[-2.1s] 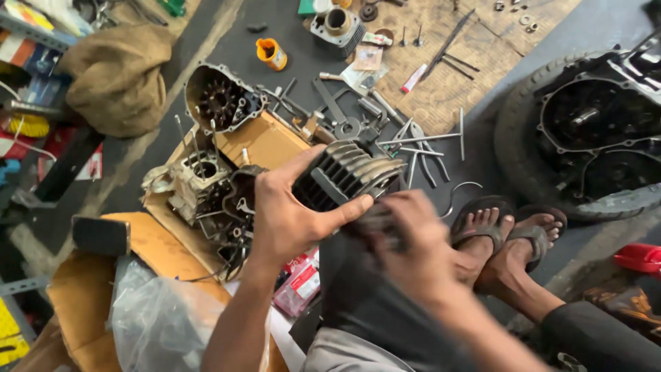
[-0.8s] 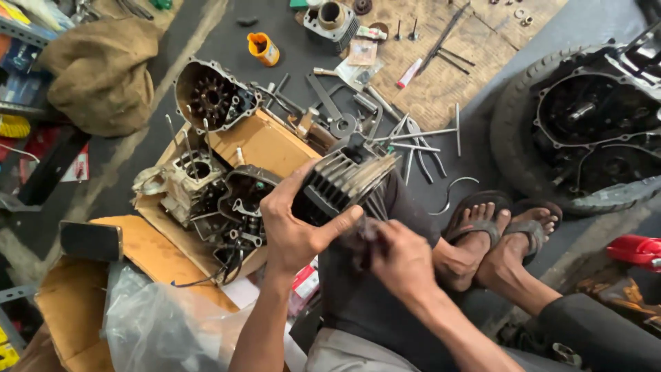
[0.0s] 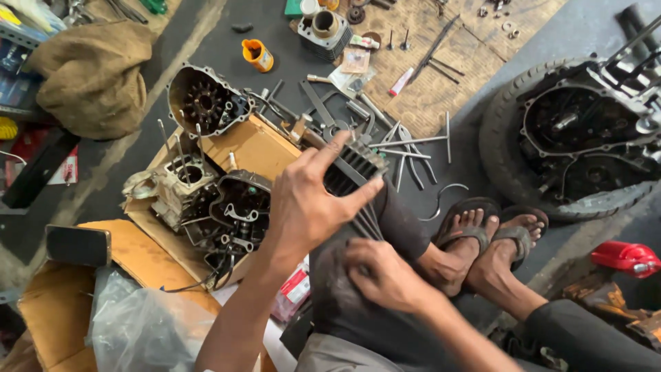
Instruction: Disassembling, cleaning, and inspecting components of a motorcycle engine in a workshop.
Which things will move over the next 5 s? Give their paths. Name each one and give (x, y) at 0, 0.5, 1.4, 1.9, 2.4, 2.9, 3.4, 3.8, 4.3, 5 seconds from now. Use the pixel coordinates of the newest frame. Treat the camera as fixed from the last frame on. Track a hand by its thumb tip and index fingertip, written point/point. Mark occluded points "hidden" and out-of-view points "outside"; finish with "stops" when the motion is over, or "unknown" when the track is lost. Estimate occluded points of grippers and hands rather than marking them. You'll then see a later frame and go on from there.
finned metal cylinder head: (351, 170) (344, 171) (361, 210) (368, 189) (356, 193) (371, 184) (370, 180) (383, 193) (357, 164) (350, 169)
dark grey rag: (336, 277) (352, 224) (377, 251) (349, 302) (284, 361) (382, 227) (382, 228) (375, 244) (364, 209) (316, 303)
left hand: (378, 187)/(346, 132) (370, 179)/(337, 129) (369, 231)/(322, 195) (338, 183)/(352, 110) (365, 160)/(353, 133) (386, 179)/(398, 123) (391, 174)/(395, 125) (371, 221)/(346, 184) (350, 186)/(320, 151) (352, 194)/(313, 173)
right hand: (355, 272)/(348, 262) (355, 257)/(343, 239) (378, 254)/(370, 238) (375, 312)/(360, 302) (317, 361)/(294, 349) (403, 229)/(390, 204) (394, 227)/(385, 203) (364, 240)/(368, 227) (371, 233)/(356, 216) (334, 301)/(322, 285)

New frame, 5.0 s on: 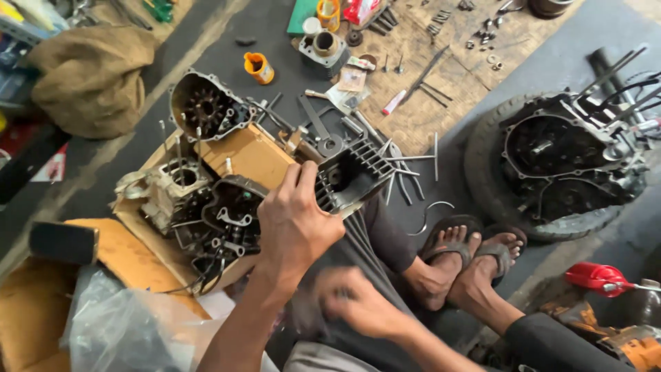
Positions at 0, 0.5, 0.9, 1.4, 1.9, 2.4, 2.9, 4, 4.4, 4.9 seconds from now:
finned metal cylinder head: (351, 176) (355, 176) (344, 167) (341, 179) (318, 194) (324, 192) (320, 202) (318, 193) (326, 191) (321, 212)
dark grey rag: (308, 308) (313, 302) (302, 279) hidden hidden hidden (492, 318) (395, 248) (428, 308) (409, 214)
left hand: (352, 199)/(316, 177) (351, 197)/(317, 177) (350, 193)/(305, 152) (346, 189)/(325, 170) (322, 196)/(303, 175) (322, 201)/(301, 169) (316, 207)/(298, 149) (310, 160)/(299, 146) (342, 189)/(315, 147) (345, 217)/(313, 169)
right hand: (326, 306)/(315, 290) (327, 320)/(309, 311) (319, 310)/(296, 285) (497, 303)/(493, 292) (428, 252)/(416, 235) (436, 277)/(422, 259) (504, 327)/(502, 315) (400, 253)/(391, 237) (411, 288)/(401, 274) (398, 203)/(399, 202)

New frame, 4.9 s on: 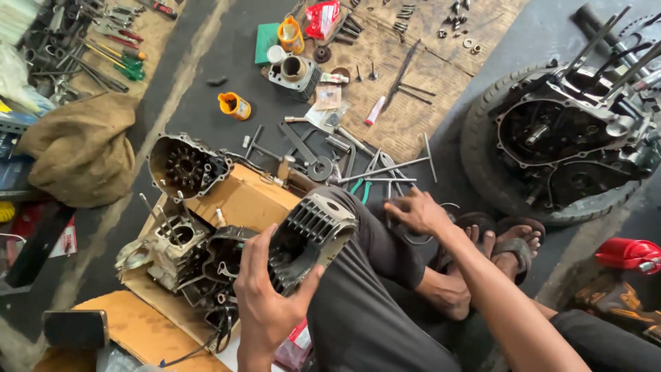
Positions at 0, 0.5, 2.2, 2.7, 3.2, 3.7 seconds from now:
finned metal cylinder head: (310, 240) (310, 273) (331, 254) stops
small tan plastic parts packet: (328, 97) (328, 97) (335, 95) (350, 124) (374, 169) (419, 253)
left hand: (317, 262)/(273, 223) (268, 259)/(261, 226) (337, 117)/(338, 113) (339, 111)/(331, 96) (342, 92)/(345, 91) (382, 255)/(417, 256)
right hand: (388, 209)/(392, 206) (400, 253)/(394, 233) unknown

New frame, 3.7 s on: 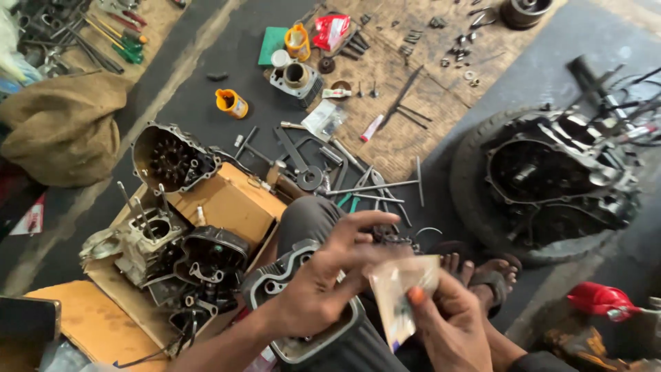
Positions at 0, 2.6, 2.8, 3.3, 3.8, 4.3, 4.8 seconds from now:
small tan plastic parts packet: (401, 295) (587, 319) (550, 290) (525, 281) (533, 282) (510, 294) (473, 279)
left hand: (363, 297)/(400, 306) (635, 333)/(630, 339) (590, 286)/(595, 296) (548, 256)/(549, 271) (564, 266)/(565, 280) (536, 281)/(520, 275) (490, 248)/(477, 266)
right hand: (414, 295)/(401, 279) outside (609, 297)/(620, 288) (576, 300)/(576, 288) (579, 296)/(603, 295) (528, 298)/(531, 283) (498, 286)/(503, 288)

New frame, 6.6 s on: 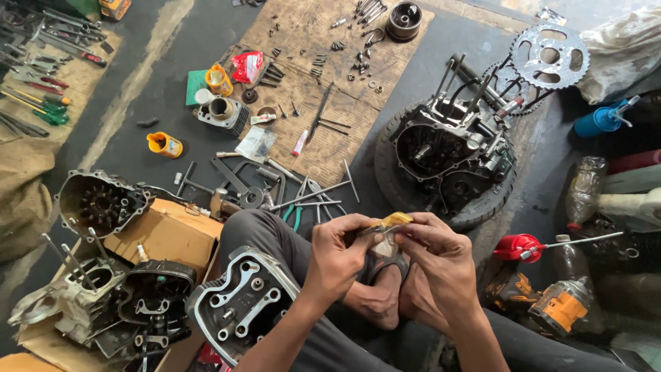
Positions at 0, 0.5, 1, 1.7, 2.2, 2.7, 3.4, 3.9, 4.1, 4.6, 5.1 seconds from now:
finned metal cylinder head: (244, 305) (244, 305) (244, 305) (244, 305) (244, 305) (244, 305) (244, 305) (246, 275) (265, 282) (262, 286) (262, 290)
small tan plastic parts packet: (388, 234) (383, 228) (378, 230) (378, 225) (379, 233) (378, 232) (371, 245) (367, 255) stops
small dark valve seals: hidden hidden hidden hidden (385, 237) (376, 242) (388, 223) (332, 161) (308, 148) hidden hidden
left hand: (378, 232)/(381, 227) (376, 230)/(375, 235) (379, 230)/(379, 229) (380, 231)/(380, 227) (376, 233)/(378, 231) (375, 234)/(369, 235) (356, 264)/(351, 220) (242, 271)/(221, 251) (251, 288)/(229, 267) (237, 297)/(218, 282) (217, 297)/(200, 290)
right hand: (402, 240)/(400, 224) (400, 242)/(395, 227) (391, 248)/(388, 233) (394, 245)/(394, 228) (387, 253)/(386, 236) (377, 252)/(379, 235) (400, 229)/(398, 218) (332, 169)/(333, 165) (309, 155)/(309, 152) (301, 154)/(300, 146) (305, 157)/(305, 149)

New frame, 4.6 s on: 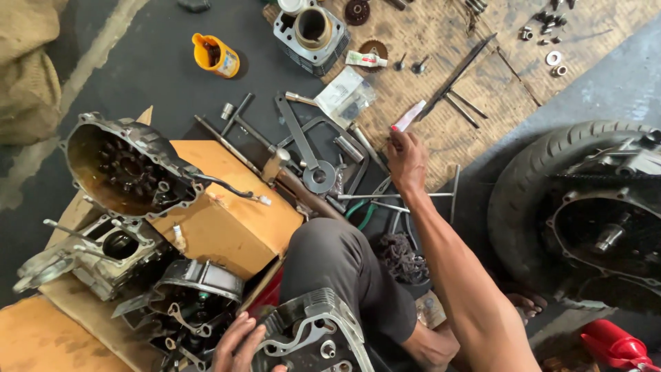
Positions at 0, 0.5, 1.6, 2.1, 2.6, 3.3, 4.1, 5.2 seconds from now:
finned metal cylinder head: (310, 336) (309, 342) (327, 340) stops
dark grey rag: (401, 258) (401, 258) (401, 258) (401, 258) (401, 258) (401, 258) (401, 258) (430, 126)
yellow plastic cup with spout: (216, 56) (216, 56) (216, 56) (216, 56) (249, 65) (485, 259) (488, 266) (523, 289)
long black chain guide strip: (456, 75) (456, 75) (456, 75) (456, 75) (456, 75) (456, 75) (477, 59) (454, 83)
left hand: (282, 358)/(260, 326) (257, 350)/(236, 320) (305, 163)/(285, 138) (263, 90)/(223, 72) (261, 88)/(255, 82) (450, 252)/(455, 248) (470, 96)/(475, 78) (432, 155)/(428, 128)

